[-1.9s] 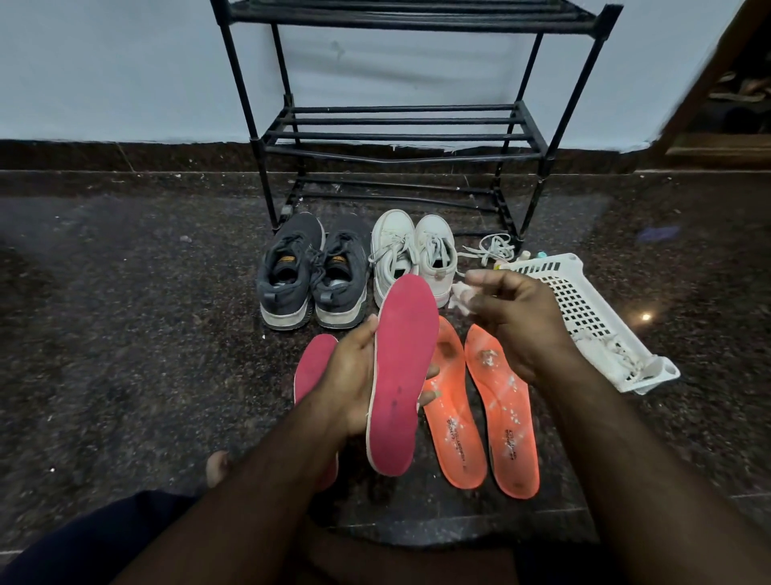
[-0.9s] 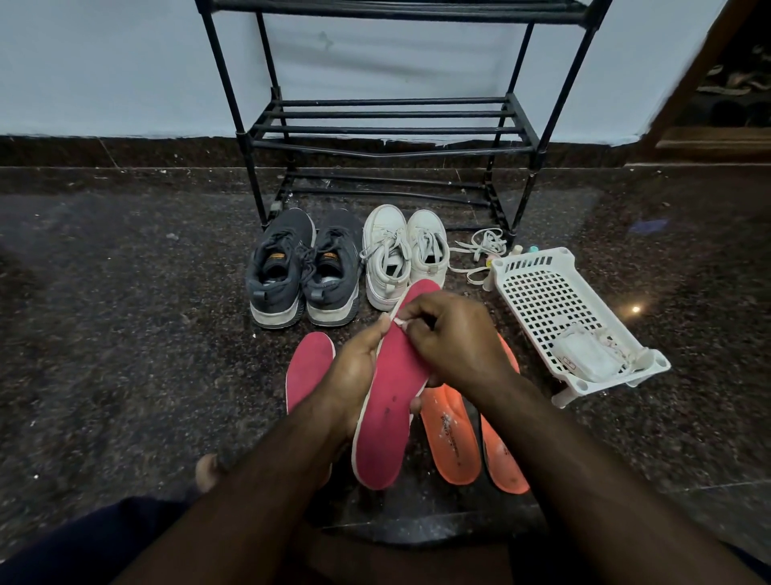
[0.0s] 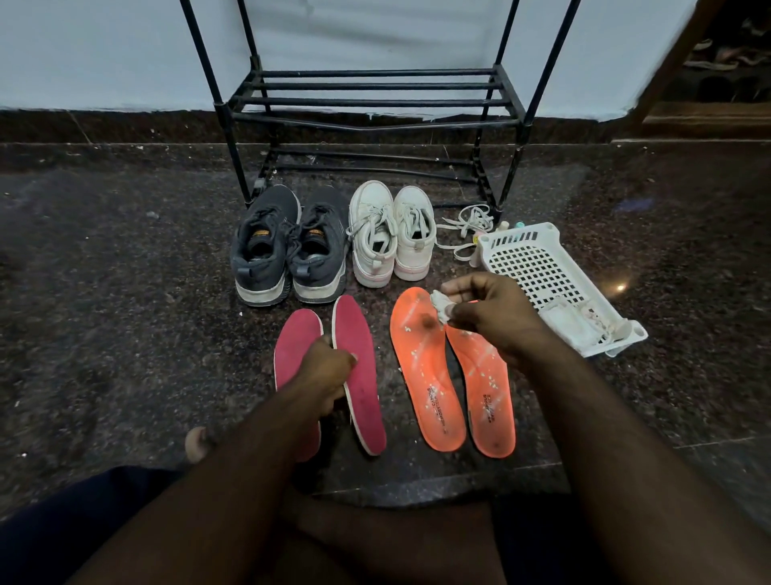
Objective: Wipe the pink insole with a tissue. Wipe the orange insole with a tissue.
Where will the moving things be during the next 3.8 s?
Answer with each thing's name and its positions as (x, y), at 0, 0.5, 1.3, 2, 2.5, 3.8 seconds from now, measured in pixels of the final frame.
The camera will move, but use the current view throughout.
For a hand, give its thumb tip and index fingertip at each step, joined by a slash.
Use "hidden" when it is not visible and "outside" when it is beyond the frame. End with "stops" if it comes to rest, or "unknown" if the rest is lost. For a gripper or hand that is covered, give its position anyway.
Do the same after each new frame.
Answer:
pink insole: (360, 375) (357, 380) (364, 343) stops
orange insole: (425, 368) (425, 368) (425, 368) (425, 368) (425, 368) (396, 381)
crumpled white tissue: (441, 305) (434, 324) (576, 311) (590, 309) (591, 307) (426, 294)
left hand: (353, 362)/(355, 346) (355, 401)/(352, 372) (399, 375)/(398, 339) (403, 375)/(403, 340) (418, 356)/(397, 339) (361, 279)/(429, 304)
right hand: (451, 314)/(443, 294) (445, 332)/(436, 312) (583, 319)/(576, 305) (604, 317)/(586, 308) (602, 312)/(606, 299) (435, 299)/(427, 285)

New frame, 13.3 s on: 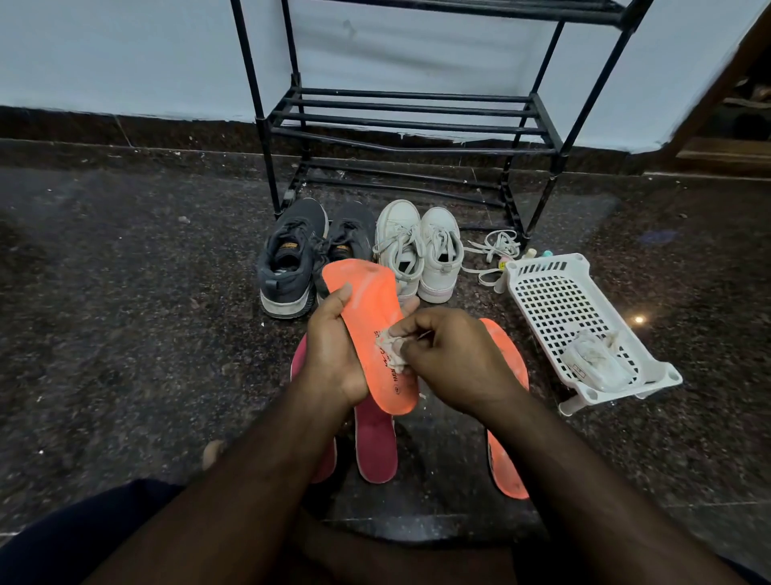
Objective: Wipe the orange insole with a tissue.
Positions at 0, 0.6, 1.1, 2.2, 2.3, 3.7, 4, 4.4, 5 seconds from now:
orange insole: (373, 334) (373, 308) (373, 310) (395, 308) (395, 310) (396, 311) (399, 306) (395, 305) (392, 306)
crumpled white tissue: (392, 350) (387, 365) (382, 350) (394, 346) (404, 333) (408, 333) (392, 357) (385, 363) (413, 329)
left hand: (352, 284)/(400, 294) (345, 288)/(405, 302) (345, 292)/(410, 314) (369, 297)/(423, 313) (368, 297)/(424, 311) (370, 296)/(428, 311) (372, 297)/(425, 312) (372, 291)/(433, 329) (371, 291)/(428, 301)
right hand: (402, 344)/(388, 333) (397, 362)/(380, 356) (393, 352)/(381, 342) (396, 347)/(384, 335) (408, 332)/(398, 319) (407, 324)/(406, 332) (394, 356)/(382, 353) (390, 368)/(374, 359) (409, 329)/(419, 319)

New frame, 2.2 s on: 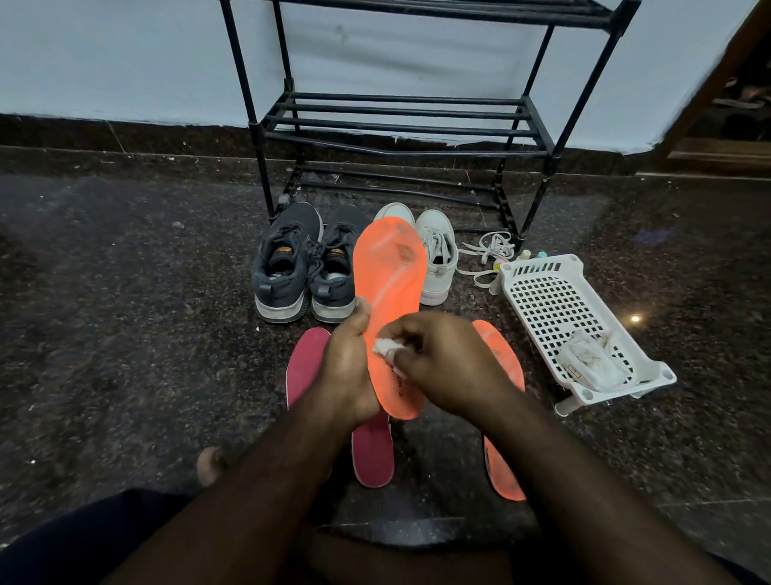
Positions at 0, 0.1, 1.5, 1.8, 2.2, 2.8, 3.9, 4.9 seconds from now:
crumpled white tissue: (388, 350) (398, 336) (402, 337) (387, 361) (379, 367) (407, 332) (401, 336) (399, 337)
left hand: (363, 301)/(417, 316) (362, 301)/(418, 314) (364, 300)/(422, 314) (366, 300)/(419, 315) (365, 295)/(426, 332) (365, 295)/(422, 305) (370, 300)/(431, 315) (367, 298)/(419, 314)
right hand: (390, 350)/(378, 339) (403, 336)/(392, 322) (401, 328)/(400, 335) (388, 360)/(376, 357) (384, 372)/(368, 363) (403, 333)/(412, 323) (404, 335)/(409, 324) (407, 332)/(407, 330)

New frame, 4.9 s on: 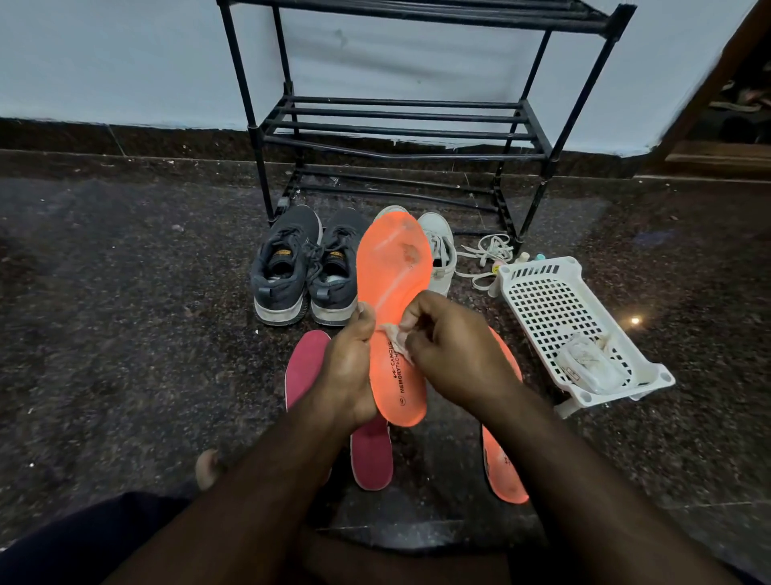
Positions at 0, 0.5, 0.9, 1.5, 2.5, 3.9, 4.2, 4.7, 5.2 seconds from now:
orange insole: (390, 314) (392, 313) (393, 312) (391, 316) (393, 313) (343, 294) (337, 294) (334, 294) (384, 311)
crumpled white tissue: (398, 339) (399, 349) (393, 357) (391, 361) (402, 336) (371, 367) (365, 372) (379, 357) (411, 310)
left hand: (365, 301)/(417, 316) (367, 302)/(417, 310) (365, 306)/(411, 317) (367, 306)/(414, 318) (368, 302)/(418, 314) (314, 281)/(374, 289) (311, 280)/(369, 285) (305, 285)/(363, 285) (361, 293)/(403, 294)
right hand: (405, 335)/(405, 332) (409, 337)/(390, 328) (398, 361)/(382, 350) (399, 359)/(382, 357) (406, 335)/(404, 331) (383, 373)/(367, 363) (374, 381)/(365, 370) (388, 364)/(384, 354) (413, 315)/(420, 300)

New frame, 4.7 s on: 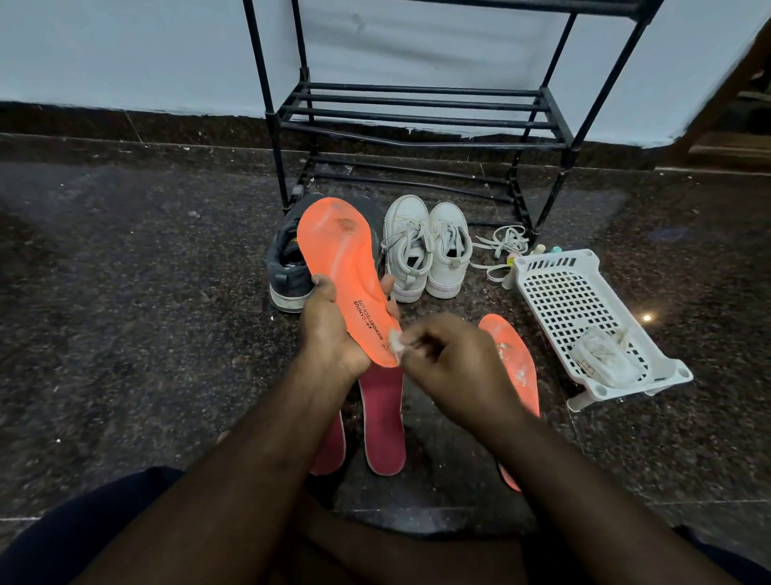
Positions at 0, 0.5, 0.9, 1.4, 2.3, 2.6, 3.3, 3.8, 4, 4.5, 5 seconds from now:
orange insole: (352, 281) (402, 299) (409, 328) (392, 382) (417, 403) stops
crumpled white tissue: (398, 344) (430, 298) (435, 303) (414, 363) (430, 307) (428, 309) (435, 310) (444, 298) (442, 297) (438, 299) (423, 311)
left hand: (323, 271)/(380, 273) (379, 280)/(421, 282) (394, 303)/(433, 296) (362, 269)/(416, 291) (410, 302)/(458, 312) (417, 301)/(464, 311) (411, 302)/(461, 313) (407, 293)/(459, 307) (409, 294)/(456, 304) (422, 296)/(467, 306) (407, 295)/(459, 309)
right hand: (406, 351)/(402, 341) (432, 303)/(440, 288) (429, 304)/(440, 292) (410, 373)/(416, 351) (442, 312)/(430, 308) (445, 310)/(434, 304) (452, 311)/(437, 301) (472, 299)/(447, 284) (462, 299)/(448, 285) (451, 300)/(442, 285) (427, 310)/(420, 298)

